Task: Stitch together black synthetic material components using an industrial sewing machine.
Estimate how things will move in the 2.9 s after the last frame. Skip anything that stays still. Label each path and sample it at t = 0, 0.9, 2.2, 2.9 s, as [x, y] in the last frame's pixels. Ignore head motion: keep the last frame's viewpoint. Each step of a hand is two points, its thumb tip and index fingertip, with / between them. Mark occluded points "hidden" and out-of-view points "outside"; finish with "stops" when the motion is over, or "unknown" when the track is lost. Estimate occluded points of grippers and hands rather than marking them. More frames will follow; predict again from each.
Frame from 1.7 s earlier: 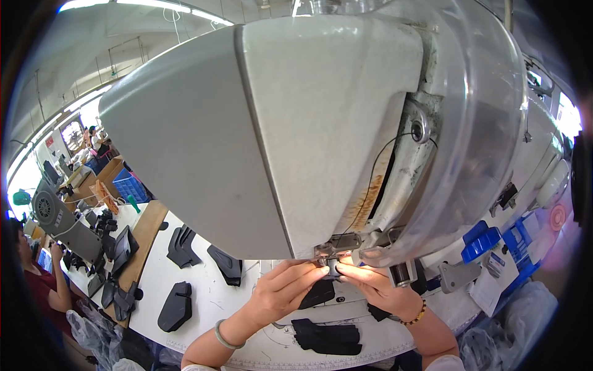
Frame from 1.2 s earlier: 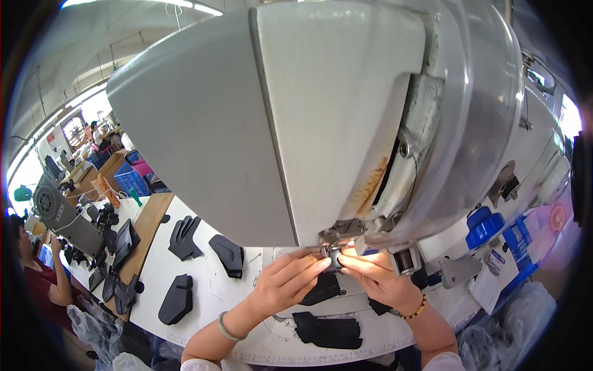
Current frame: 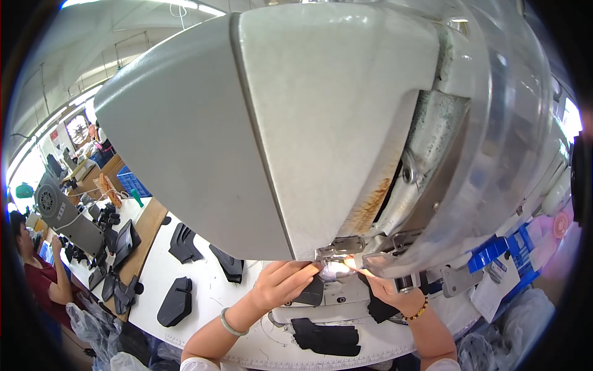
black synthetic workpiece with strip: [312, 289] [296, 295] [311, 298] [309, 298]
left hand: [309, 273]/[316, 266] [320, 268]/[310, 268] stops
right hand: [368, 272]/[358, 268] [363, 302]/[370, 295] [348, 291]/[344, 279] [344, 293]/[333, 283]

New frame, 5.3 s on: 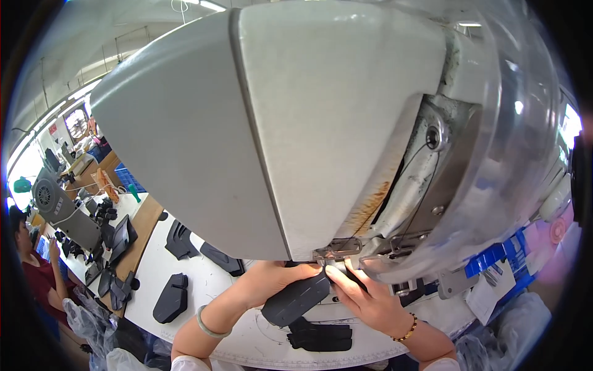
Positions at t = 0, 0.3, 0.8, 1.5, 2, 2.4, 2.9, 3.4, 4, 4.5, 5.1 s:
black synthetic workpiece with strip: [300, 297] [299, 297] [300, 298] [299, 292] [308, 281] [316, 279] [316, 276] [319, 272] [313, 268] [331, 273] [330, 287]
left hand: [317, 266]/[321, 256] [320, 267]/[321, 255] [321, 269]/[321, 256] [318, 261]/[319, 251] [313, 273]/[280, 245] [310, 303]/[327, 283] [309, 301]/[327, 283] [301, 285]/[321, 270] [304, 283]/[320, 269] [316, 286]/[320, 269] [317, 277]/[322, 277]
right hand: [338, 291]/[329, 276] [340, 289]/[331, 274] [339, 288]/[333, 274] [338, 286]/[330, 268] [342, 291]/[342, 272] [344, 289]/[344, 276] [346, 292]/[345, 279] [346, 284]/[348, 269] [355, 275]/[357, 267] [334, 295]/[341, 285] [402, 165]/[404, 156]

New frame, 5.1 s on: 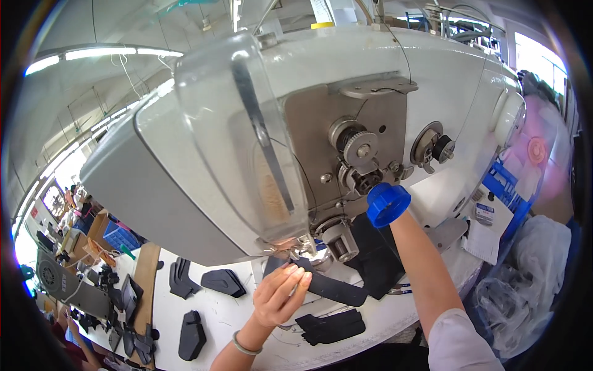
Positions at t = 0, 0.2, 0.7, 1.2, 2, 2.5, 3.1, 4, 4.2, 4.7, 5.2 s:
black synthetic workpiece with strip: [320, 284] [321, 288] [322, 285] [317, 289] [319, 289] [323, 287] [325, 285] [322, 282] [320, 280] [309, 271] [328, 281]
black synthetic panel: hidden hidden hidden [395, 241] [355, 278] [361, 278] [364, 282] [371, 286] [370, 285] [368, 281] [376, 288]
left hand: [305, 278]/[308, 277] [307, 285]/[312, 282] [307, 282]/[313, 277] [299, 283]/[305, 277] [301, 287]/[305, 276] [303, 287]/[307, 277] [297, 287]/[307, 272] [296, 283]/[306, 272] [295, 282]/[305, 270] [294, 281]/[297, 265] [298, 284]/[309, 273]
right hand: [356, 149]/[356, 140] [371, 174]/[372, 163] [363, 165]/[364, 153] [400, 239]/[388, 217] [350, 280]/[325, 278] [357, 284]/[338, 274] [352, 281]/[334, 269] [346, 278]/[327, 267] [346, 277]/[327, 267] [345, 274]/[330, 264] [355, 270]/[356, 268]

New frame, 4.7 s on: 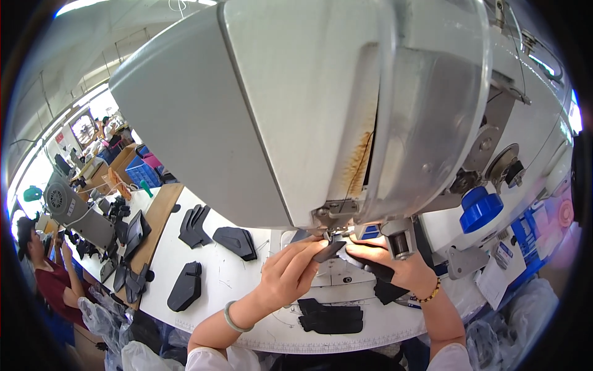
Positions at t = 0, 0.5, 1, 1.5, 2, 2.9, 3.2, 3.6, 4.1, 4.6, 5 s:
black synthetic workpiece with strip: [332, 251] [347, 267] [336, 267] [337, 266] [335, 261] [331, 256] [333, 254] [335, 260] [335, 257] stops
left hand: [313, 258]/[324, 242] [318, 263]/[333, 254] [313, 264]/[326, 247] [309, 263]/[326, 251] [315, 268]/[328, 261] [314, 261]/[324, 249] [312, 247]/[313, 239] [313, 264]/[326, 252] [312, 266]/[326, 257] [310, 263]/[326, 250] [310, 261]/[325, 246]
right hand: [364, 265]/[354, 251] [373, 263]/[375, 262] [364, 272]/[346, 258] [358, 269]/[345, 260] [350, 271]/[346, 267] [354, 259]/[345, 247] [349, 254]/[350, 248] [353, 267]/[348, 257] stops

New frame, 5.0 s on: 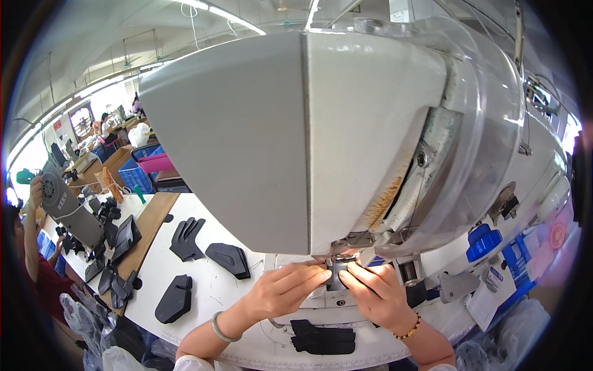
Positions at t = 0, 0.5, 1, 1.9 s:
left hand: [308, 282]/[324, 269] [307, 280]/[323, 266] [306, 283]/[324, 271] [318, 263]/[317, 275]

